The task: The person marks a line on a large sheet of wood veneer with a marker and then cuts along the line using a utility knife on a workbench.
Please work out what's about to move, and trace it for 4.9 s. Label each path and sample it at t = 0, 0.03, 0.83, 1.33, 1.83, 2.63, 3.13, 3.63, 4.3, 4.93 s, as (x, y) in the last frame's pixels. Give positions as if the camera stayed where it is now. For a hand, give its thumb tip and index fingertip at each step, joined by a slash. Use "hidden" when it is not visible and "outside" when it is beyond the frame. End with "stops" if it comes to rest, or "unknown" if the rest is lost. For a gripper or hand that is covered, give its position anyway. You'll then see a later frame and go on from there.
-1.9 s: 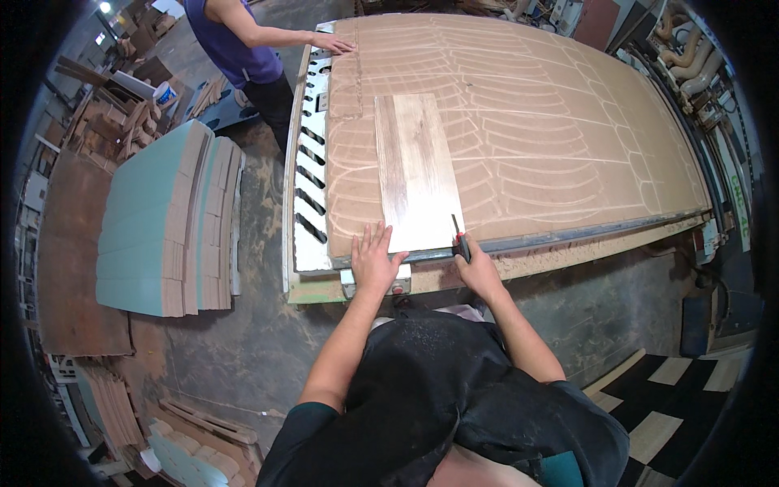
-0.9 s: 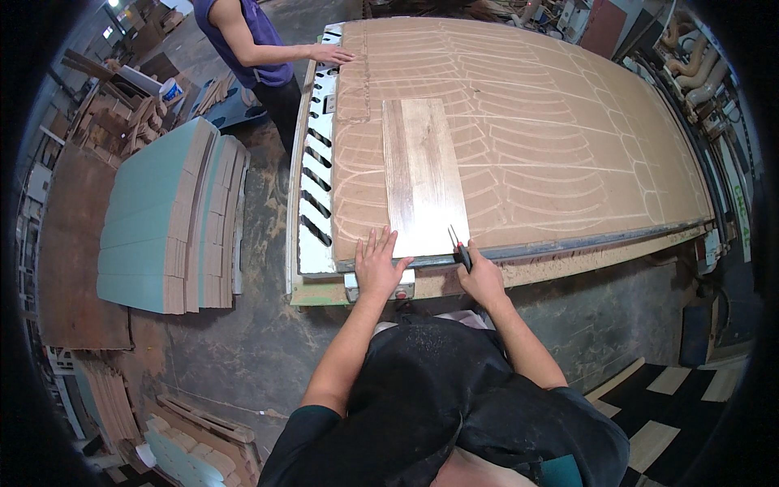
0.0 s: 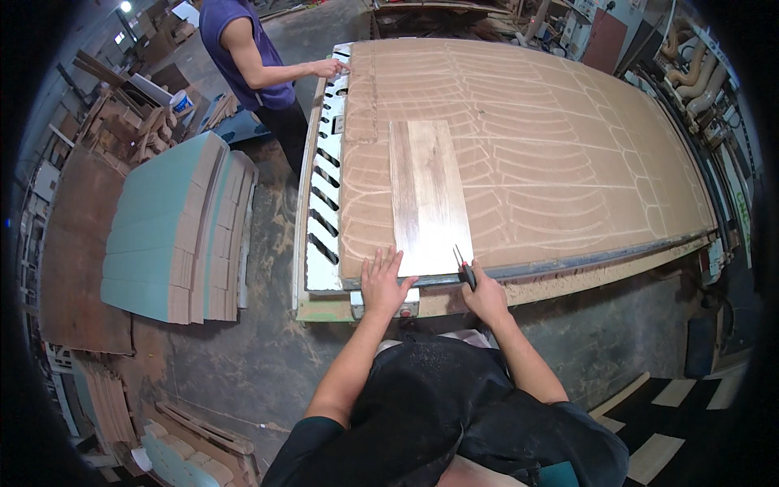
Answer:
left hand: (416, 278)/(399, 251) (416, 278)/(399, 251) (416, 277)/(399, 252) (409, 278)/(401, 259) (408, 264)/(401, 254) (382, 155)/(339, 133) (404, 128)/(367, 111) (403, 106)/(376, 101) (414, 149)/(397, 148) (422, 285)/(403, 265)

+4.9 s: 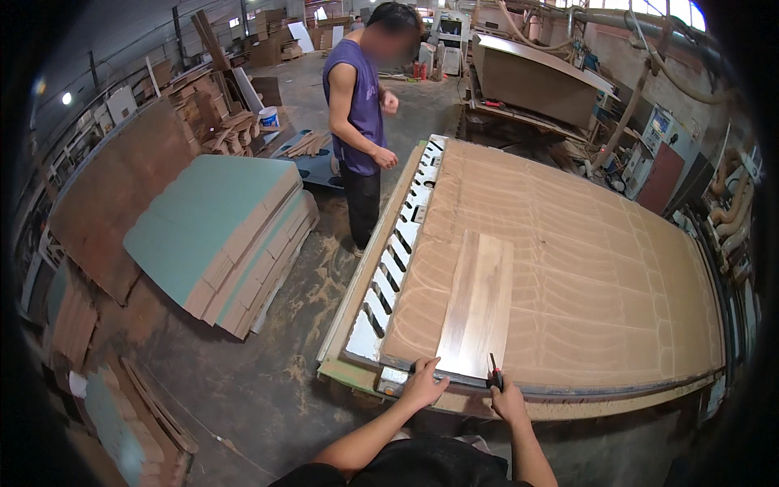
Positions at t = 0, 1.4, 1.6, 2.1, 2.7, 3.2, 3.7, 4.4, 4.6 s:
light wood veneer sheet: (480, 304) (472, 312) (466, 310) (412, 315) (371, 289) (359, 251) (404, 237) (442, 197) (461, 190)
red and black utility knife: (495, 376) (478, 388) (468, 390) (377, 388) (313, 334) (291, 273) (354, 283) (412, 258) (428, 250)
left hand: (447, 379)/(436, 357) (390, 431)/(381, 423) (349, 450)/(344, 450) (297, 467)/(300, 470) (250, 432)/(253, 431) (222, 369)/(224, 371) (250, 308)/(252, 311) (316, 216)/(318, 216) (309, 214)/(307, 217)
right hand: (495, 388)/(499, 378) (470, 380)/(466, 393) (461, 375)/(457, 384) (374, 367)/(368, 373) (313, 311)/(307, 319) (295, 255)/(287, 261) (378, 273)/(366, 272) (434, 260)/(426, 257) (445, 258)/(438, 249)

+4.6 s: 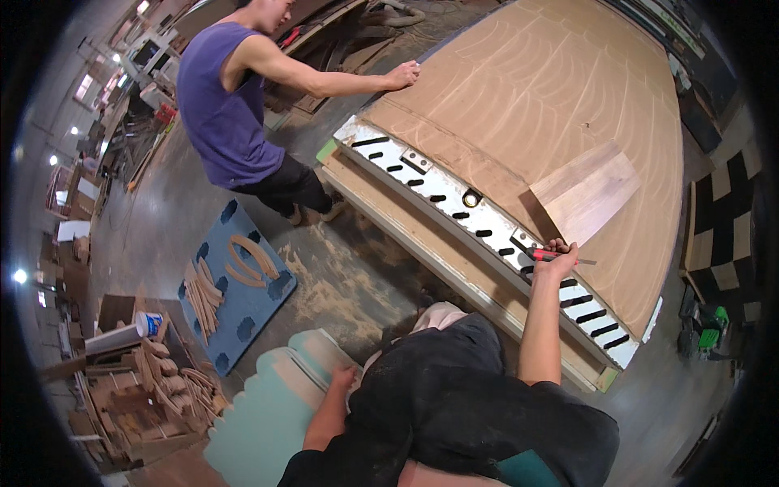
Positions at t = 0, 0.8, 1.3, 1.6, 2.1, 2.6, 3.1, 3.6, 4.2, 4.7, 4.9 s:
light wood veneer sheet: (587, 192) (570, 211) (562, 241) (564, 249) (565, 254) (569, 236) (568, 226) (561, 223) (559, 227) (556, 222) (556, 222)
red and black utility knife: (551, 256) (530, 288) (515, 325) (509, 328) (508, 328) (507, 317) (494, 306) (499, 259) (494, 264) (478, 250) (476, 252)
left hand: (353, 363)/(354, 365) (360, 178)/(358, 166) (392, 144)/(386, 125) (390, 143)/(386, 124) (389, 144)/(386, 125) (390, 143)/(386, 125) (384, 141)/(378, 126) (371, 188)/(365, 178) (333, 155)/(339, 157) (410, 181)/(420, 172) (458, 196)/(483, 178)
right hand: (576, 244)/(563, 246) (556, 279)/(545, 285) (548, 323)/(536, 325) (546, 333)/(539, 328) (529, 327)/(527, 323) (530, 310)/(527, 300) (508, 269)/(529, 267) (486, 260)/(513, 244) (485, 263)/(509, 244) (471, 254)/(502, 240) (467, 252)/(502, 240)

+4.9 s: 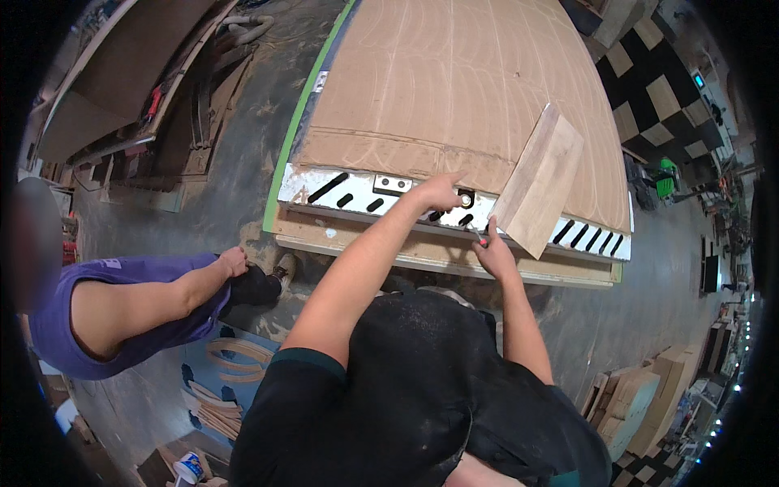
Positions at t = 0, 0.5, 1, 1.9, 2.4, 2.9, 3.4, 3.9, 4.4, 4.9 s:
red and black utility knife: (481, 240) (507, 268) (481, 257) stops
left hand: (456, 205)/(463, 173) (344, 256)/(330, 264) (359, 234)/(348, 209) (359, 229)/(351, 205) (364, 239)/(352, 207) stops
right hand: (475, 245)/(497, 217) (497, 266)/(502, 250) (472, 261)/(485, 228) stops

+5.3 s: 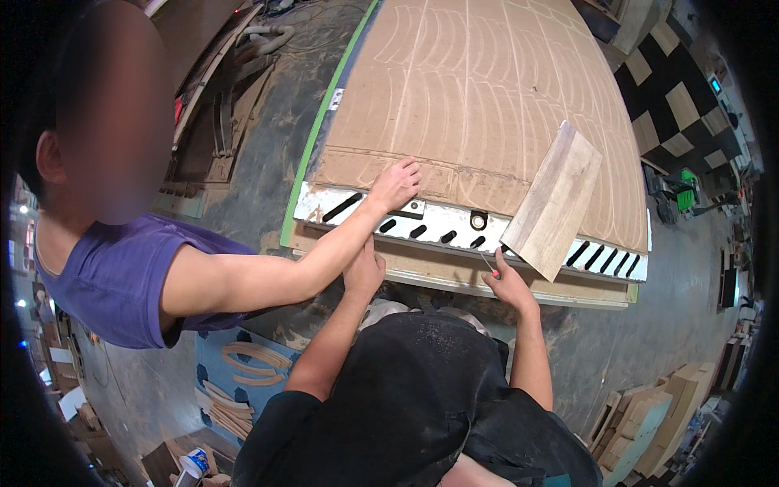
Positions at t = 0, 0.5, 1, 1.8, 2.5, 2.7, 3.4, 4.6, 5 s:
red and black utility knife: (494, 273) (493, 272) (492, 272) (493, 273) (473, 244) (454, 218) (432, 177) stops
right hand: (485, 276)/(501, 248) (484, 276)/(501, 248) (483, 277)/(500, 250) (483, 277)/(500, 249) (467, 253)/(483, 232) (452, 229)/(461, 215) (434, 184)/(436, 170) stops

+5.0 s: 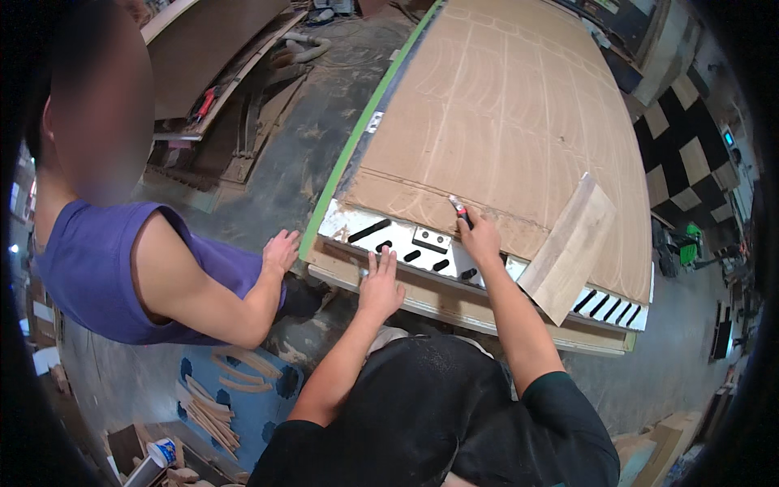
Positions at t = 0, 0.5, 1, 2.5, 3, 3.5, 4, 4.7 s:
red and black utility knife: (461, 212) (464, 210) (460, 214) (487, 285) (494, 273) stops
left hand: (398, 285)/(391, 251) (400, 286)/(392, 252) (401, 286)/(392, 252) (394, 284)/(384, 250) (454, 275)/(454, 246) (489, 233)/(489, 206) (485, 238)/(486, 210) (482, 240)/(483, 211)
right hand: (460, 219)/(467, 204) (461, 221)/(468, 206) (461, 223)/(466, 207) (485, 297)/(493, 279) (490, 284)/(502, 271) stops

